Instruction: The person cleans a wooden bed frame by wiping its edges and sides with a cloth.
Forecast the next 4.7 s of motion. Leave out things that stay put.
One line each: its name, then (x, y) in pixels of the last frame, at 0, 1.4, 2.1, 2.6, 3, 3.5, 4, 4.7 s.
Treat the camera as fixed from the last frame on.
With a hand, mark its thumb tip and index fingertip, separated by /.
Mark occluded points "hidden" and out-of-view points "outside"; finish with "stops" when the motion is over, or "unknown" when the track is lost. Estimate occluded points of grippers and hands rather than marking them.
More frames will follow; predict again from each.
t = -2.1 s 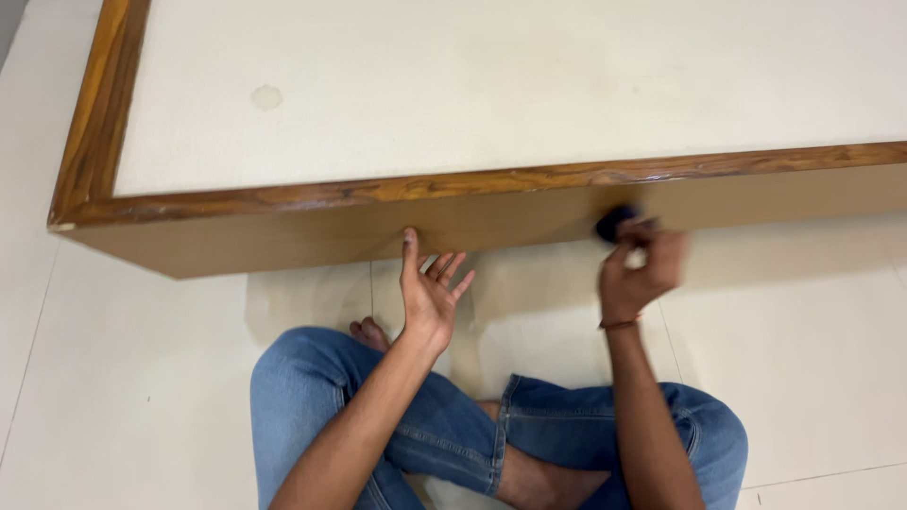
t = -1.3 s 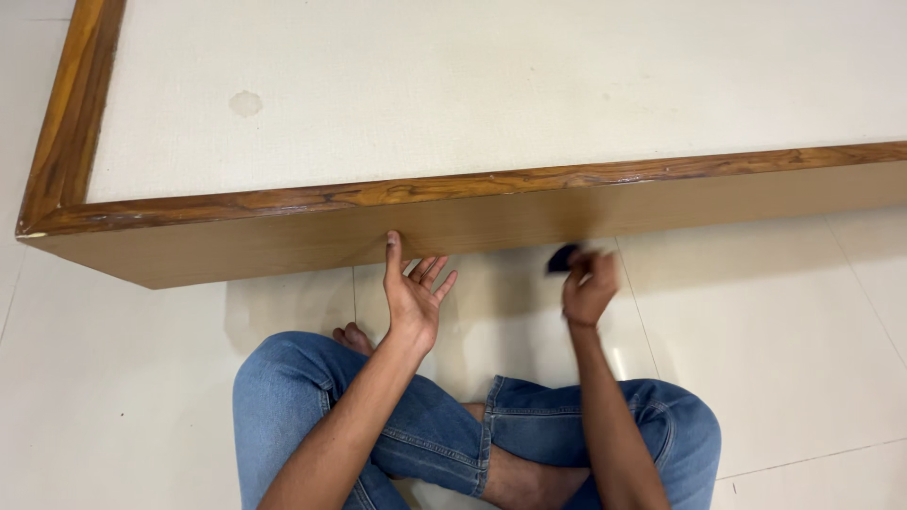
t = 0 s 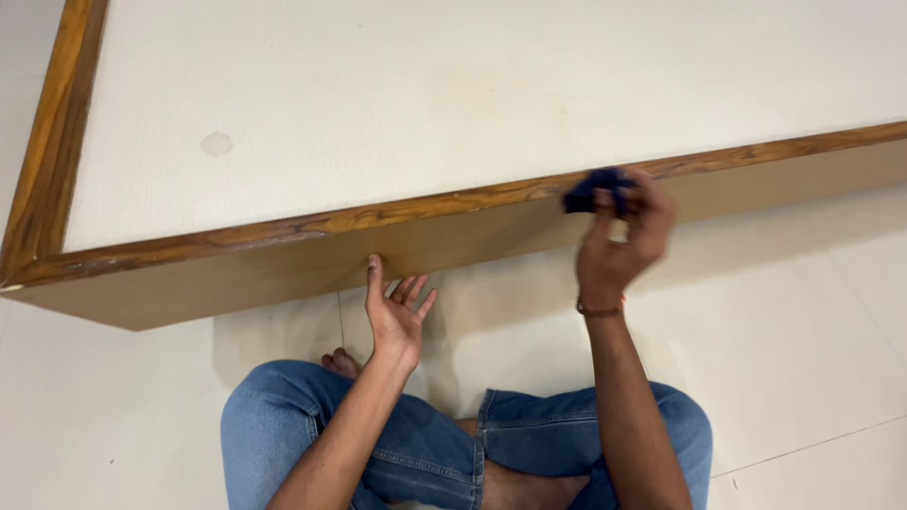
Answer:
dark blue cloth: (598, 191) (744, 148) (608, 188) (657, 159) (539, 189) (709, 145) (527, 191) (590, 164)
right hand: (603, 195)/(627, 183) (720, 146)/(736, 146) (600, 178)/(609, 168) (676, 148)/(679, 157) (534, 184)/(544, 181) (702, 140)/(716, 143) (518, 192)/(520, 183) (604, 150)/(607, 159)

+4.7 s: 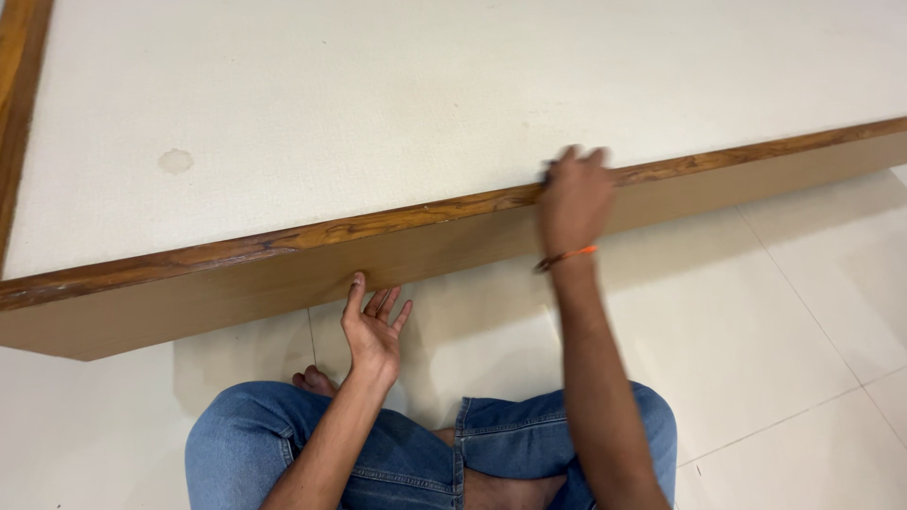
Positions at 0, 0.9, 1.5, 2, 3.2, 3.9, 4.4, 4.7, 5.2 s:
dark blue cloth: (548, 174) (634, 167) (531, 192) (669, 164) (486, 203) (615, 180) (688, 160) (692, 155) (603, 172)
right hand: (561, 160)/(565, 169) (640, 167)/(649, 167) (535, 196)/(529, 192) (669, 157)/(677, 162) (478, 200)/(483, 189) (609, 173)/(617, 166) (679, 151)/(690, 147) (683, 147)/(693, 142) (599, 171)/(606, 169)

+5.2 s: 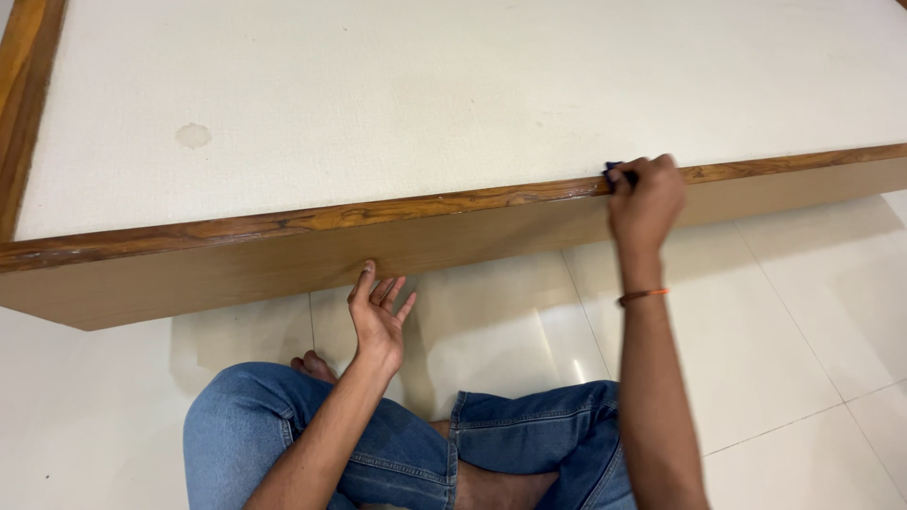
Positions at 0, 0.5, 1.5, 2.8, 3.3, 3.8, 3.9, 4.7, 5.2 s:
dark blue cloth: (618, 176) (476, 198) (478, 245) (494, 249) (615, 217) (602, 197) (596, 201) (506, 236) (627, 213)
left hand: (367, 270)/(370, 264) (365, 267)/(366, 266) (427, 302)/(434, 293) (517, 411)/(510, 392) (469, 227)/(472, 210) (453, 248)/(471, 208) (456, 250)/(469, 206) (455, 260)/(471, 207) (453, 259)/(468, 205)
right hand: (614, 174)/(621, 173) (462, 211)/(459, 207) (479, 260)/(469, 254) (498, 256)/(499, 252) (603, 220)/(620, 213) (579, 215)/(592, 198) (566, 217)/(586, 201) (508, 244)/(517, 235) (616, 211)/(630, 212)

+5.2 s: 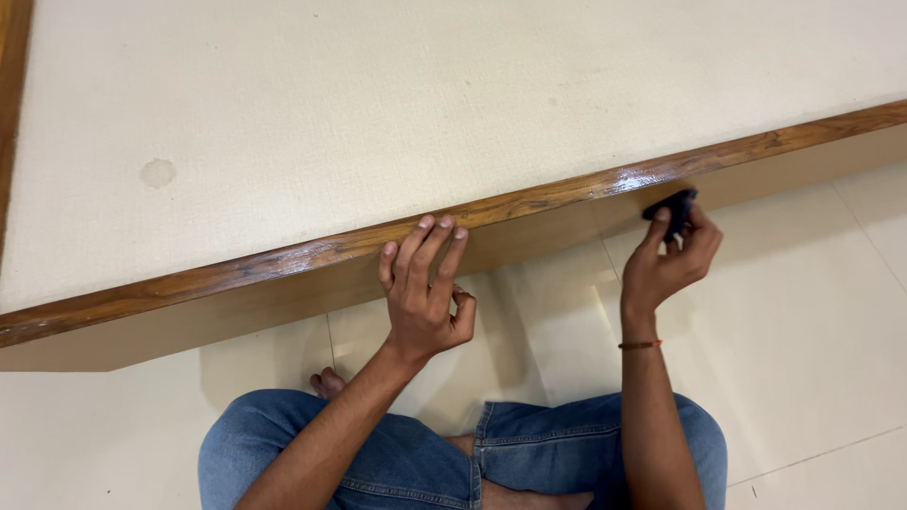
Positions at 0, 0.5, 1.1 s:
dark blue cloth: (672, 210) (528, 241) (496, 240)
right hand: (657, 208)/(676, 207) (526, 249)/(526, 241) (512, 252)/(503, 235)

